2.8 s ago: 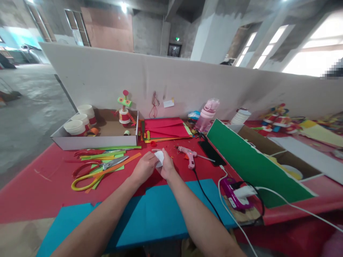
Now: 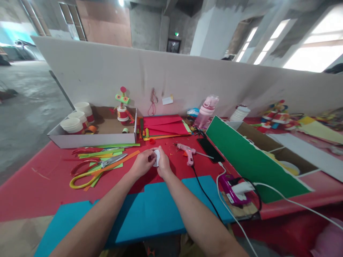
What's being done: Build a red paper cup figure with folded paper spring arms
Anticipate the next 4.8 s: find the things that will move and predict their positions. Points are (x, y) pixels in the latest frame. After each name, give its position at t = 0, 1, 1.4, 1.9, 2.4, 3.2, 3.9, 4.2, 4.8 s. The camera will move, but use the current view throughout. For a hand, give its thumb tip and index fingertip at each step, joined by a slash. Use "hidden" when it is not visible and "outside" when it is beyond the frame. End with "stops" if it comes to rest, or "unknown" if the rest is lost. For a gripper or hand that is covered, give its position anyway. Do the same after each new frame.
white cardboard disc with brown back: (156, 158) (158, 157) (162, 153) (160, 153) (159, 155) (160, 154) (160, 155) (158, 157) (158, 157)
left hand: (153, 159)/(154, 160) (155, 160)/(156, 161) (156, 159)/(156, 160) (152, 154)/(151, 155) (155, 156)/(160, 154) (161, 163)/(160, 166) (156, 158)/(162, 159) (156, 159)/(158, 161) (154, 161)/(155, 162)
right hand: (160, 144)/(153, 150) (163, 145)/(154, 150) (170, 141)/(160, 145) (168, 140)/(156, 144) (165, 142)/(154, 146) (163, 144)/(155, 149) (165, 143)/(156, 147) (161, 144)/(153, 149) (160, 145)/(152, 151)

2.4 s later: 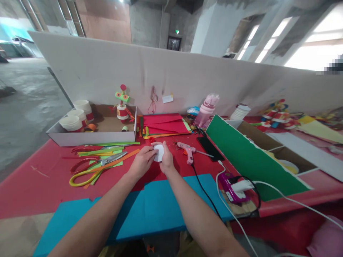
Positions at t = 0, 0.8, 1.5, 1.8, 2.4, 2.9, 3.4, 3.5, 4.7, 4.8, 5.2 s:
white cardboard disc with brown back: (159, 153) (160, 152) (160, 153) (158, 155) (158, 156) (162, 152) (156, 148) (150, 146) stops
left hand: (155, 154)/(160, 152) (161, 161)/(160, 164) (156, 156)/(162, 157) (156, 157)/(158, 159) (154, 159)/(156, 160) (154, 159)/(156, 159) (155, 150)/(154, 150) (149, 146)/(148, 145) (149, 149)/(149, 148) (150, 149)/(149, 149) (151, 151)/(151, 152)
right hand: (165, 140)/(154, 144) (163, 142)/(155, 147) (165, 141)/(156, 146) (161, 142)/(153, 148) (160, 143)/(152, 149) (168, 139)/(158, 143) (165, 139)/(155, 139) (156, 144)/(152, 141) (152, 148)/(151, 142) (152, 148)/(149, 147) (152, 148)/(150, 151)

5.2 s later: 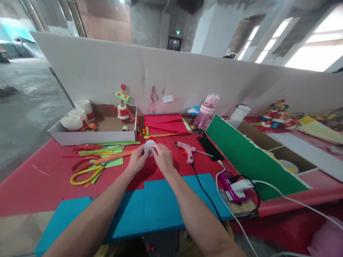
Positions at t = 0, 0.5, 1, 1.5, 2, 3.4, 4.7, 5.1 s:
left hand: (151, 151)/(151, 151) (151, 151)/(151, 152) (150, 150)/(151, 148) (149, 148)/(151, 144) (149, 147)/(150, 150) (148, 146)/(147, 151) (145, 144)/(146, 148) (145, 145)/(146, 144)
right hand: (152, 148)/(150, 150) (155, 148)/(152, 150) (156, 144)/(156, 143) (157, 144)/(157, 151) (155, 145)/(155, 152) (159, 144)/(158, 151) (147, 155)/(148, 149) (156, 143)/(151, 145)

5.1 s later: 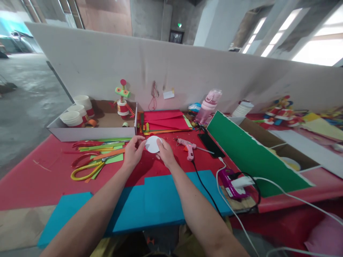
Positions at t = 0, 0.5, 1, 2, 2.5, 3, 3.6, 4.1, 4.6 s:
white cardboard disc with brown back: (153, 144) (153, 144) (153, 145) (155, 146) (160, 143) (160, 141) (157, 142) (154, 149) (151, 144)
left hand: (145, 141)/(146, 140) (150, 147)/(152, 149) (150, 149)/(151, 152) (150, 148)/(158, 141) (150, 154)/(162, 143) (152, 156)/(164, 149) (147, 145)/(149, 149) (157, 156)/(160, 141) (152, 150)/(151, 135)
right hand: (156, 139)/(152, 141) (157, 139)/(154, 147) (158, 140)/(155, 146) (160, 138)/(155, 143) (166, 136)/(161, 143) unknown

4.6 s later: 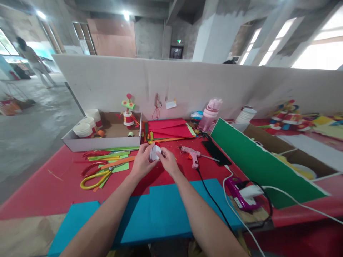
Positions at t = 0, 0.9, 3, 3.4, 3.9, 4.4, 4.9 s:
white cardboard disc with brown back: (155, 153) (159, 149) (153, 162) (150, 160) (153, 153) (162, 154) (165, 155)
red and white paper cup: hidden hidden hidden (140, 153) (144, 147) (151, 145) (154, 146)
left hand: (157, 159)/(155, 144) (115, 126)/(117, 124) unknown
right hand: (157, 152)/(156, 154) (160, 149)/(159, 153) (155, 161)/(155, 159) (151, 160)/(152, 158) (156, 154)/(159, 151) (163, 152)/(167, 153) (167, 152)/(164, 146)

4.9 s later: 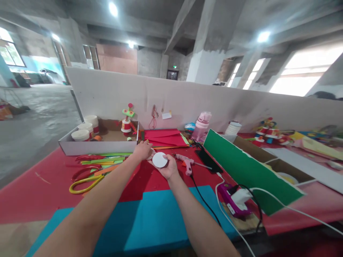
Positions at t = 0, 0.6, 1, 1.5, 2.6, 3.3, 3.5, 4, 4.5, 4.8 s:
white cardboard disc with brown back: (160, 160) (160, 160) (155, 165) (156, 167) hidden hidden hidden hidden hidden hidden
red and white paper cup: (150, 152) (155, 153) (152, 156) (154, 157) (146, 152) (147, 152) (147, 153) (146, 154) (144, 150) (145, 150)
left hand: (149, 153)/(153, 146) (154, 163)/(159, 149) (152, 160)/(152, 151) (155, 170)/(156, 147) (147, 161)/(145, 141) (149, 162)/(146, 141) (148, 162)/(146, 142) (146, 162)/(142, 143) (147, 158)/(140, 141) (146, 157)/(140, 141)
right hand: (162, 157)/(159, 152) (162, 154)/(158, 152) (161, 152)/(152, 152) (160, 152)/(153, 151) (152, 154)/(152, 149) (154, 153)/(153, 148) (153, 153)/(152, 149) (146, 159)/(150, 150) (155, 151)/(148, 153) (153, 152)/(148, 151)

